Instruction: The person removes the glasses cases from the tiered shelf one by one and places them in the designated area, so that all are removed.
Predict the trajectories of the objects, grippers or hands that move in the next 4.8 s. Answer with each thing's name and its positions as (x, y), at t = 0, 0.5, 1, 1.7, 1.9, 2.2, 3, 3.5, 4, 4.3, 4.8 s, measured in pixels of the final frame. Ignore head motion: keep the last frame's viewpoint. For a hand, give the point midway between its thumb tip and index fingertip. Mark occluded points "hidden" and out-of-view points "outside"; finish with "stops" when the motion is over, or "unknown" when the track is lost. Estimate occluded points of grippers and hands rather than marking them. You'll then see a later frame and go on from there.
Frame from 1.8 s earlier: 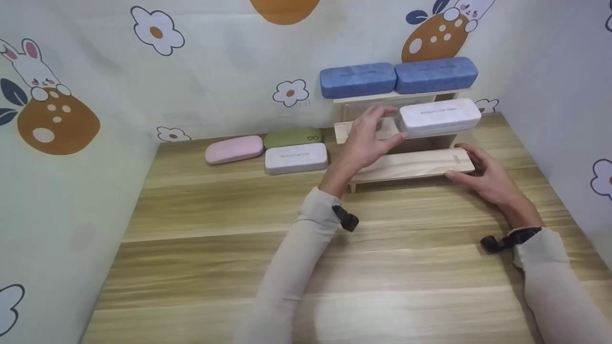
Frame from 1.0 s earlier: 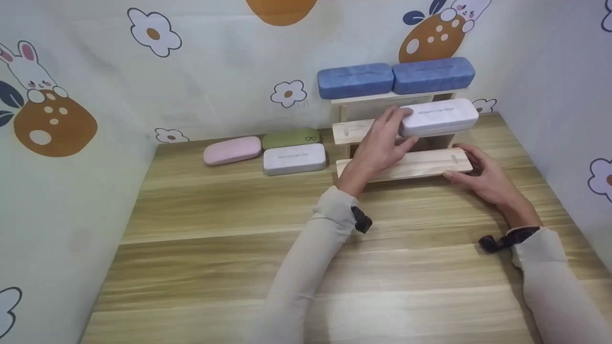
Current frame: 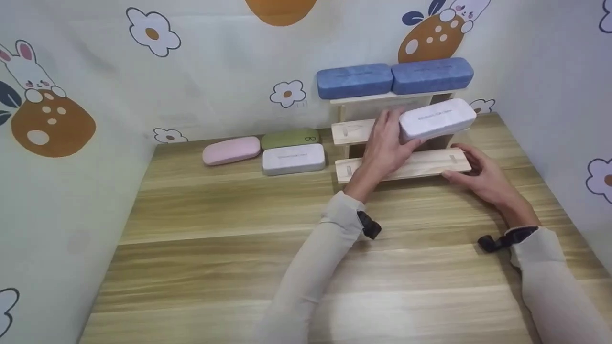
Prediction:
white glasses case: (438, 119) (429, 129) (417, 134) (403, 134) (394, 130) (385, 129) (358, 132) (332, 135) (315, 138) (305, 140) (294, 144)
left hand: (411, 127) (405, 137) (389, 140) (375, 138) (366, 135) (355, 135) (329, 140) (304, 144) (288, 148) (276, 149) (264, 154)

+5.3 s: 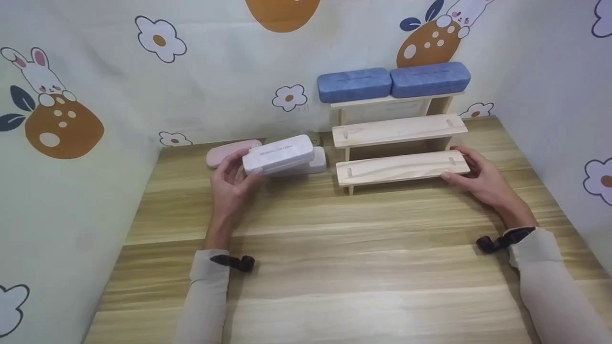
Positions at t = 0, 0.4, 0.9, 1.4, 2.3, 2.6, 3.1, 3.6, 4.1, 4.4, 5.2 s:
white glasses case: (278, 155) (266, 162) (256, 163) (250, 164) (232, 170) (230, 175) (230, 176) (234, 173) stops
left hand: (251, 164) (239, 171) (230, 172) (224, 172) (206, 176) (204, 178) (206, 182) (209, 181) (209, 177) (209, 176) (197, 161)

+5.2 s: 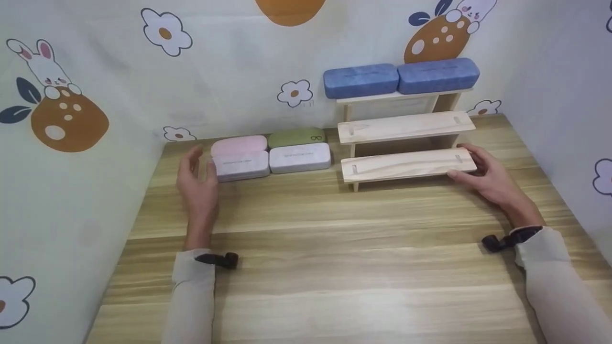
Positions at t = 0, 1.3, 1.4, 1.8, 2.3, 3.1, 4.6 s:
left hand: (202, 156) (243, 137) (249, 135) (274, 126) (300, 112) (330, 94) (332, 94)

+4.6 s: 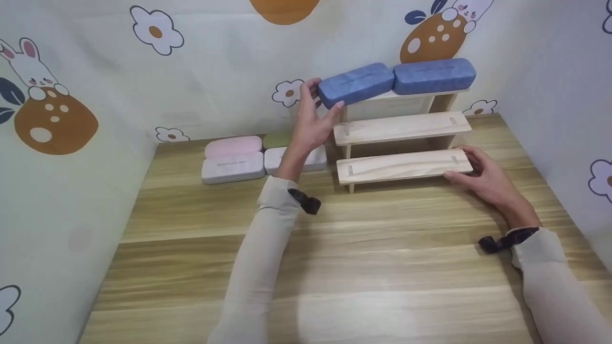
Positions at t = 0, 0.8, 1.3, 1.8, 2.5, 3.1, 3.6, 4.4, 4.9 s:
blue glasses case: (356, 85) (354, 93) (349, 100) (342, 110) (324, 119) (308, 132) (299, 137) (294, 163) (297, 176)
left hand: (328, 94) (328, 103) (321, 115) (312, 128) (294, 135) (279, 144) (271, 148) (266, 170) (269, 181)

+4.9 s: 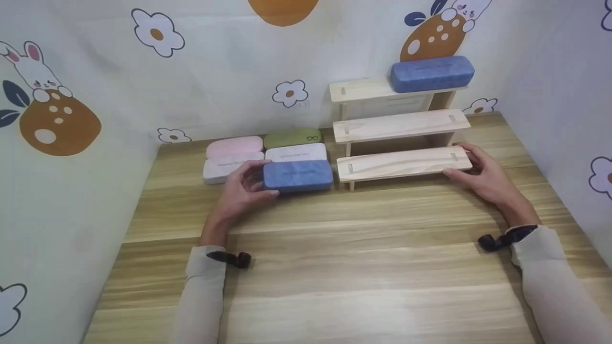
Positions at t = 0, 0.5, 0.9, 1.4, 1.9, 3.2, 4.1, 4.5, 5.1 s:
left hand: (270, 181) (273, 188) (271, 189) (270, 188) (269, 189) (291, 168) (338, 130) (345, 105) (359, 99)

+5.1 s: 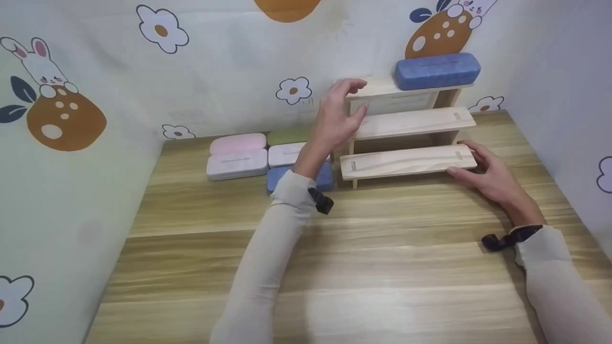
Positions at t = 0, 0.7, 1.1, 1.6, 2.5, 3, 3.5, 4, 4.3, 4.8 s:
blue glasses case: (437, 72) (437, 72) (437, 72) (438, 72) (437, 71) (431, 75) (423, 81) (412, 90) (398, 96) (369, 105)
left hand: (362, 97) (377, 90) (391, 86) (400, 81) (409, 76) (405, 82) (400, 89) (384, 99) (370, 106) (338, 115)

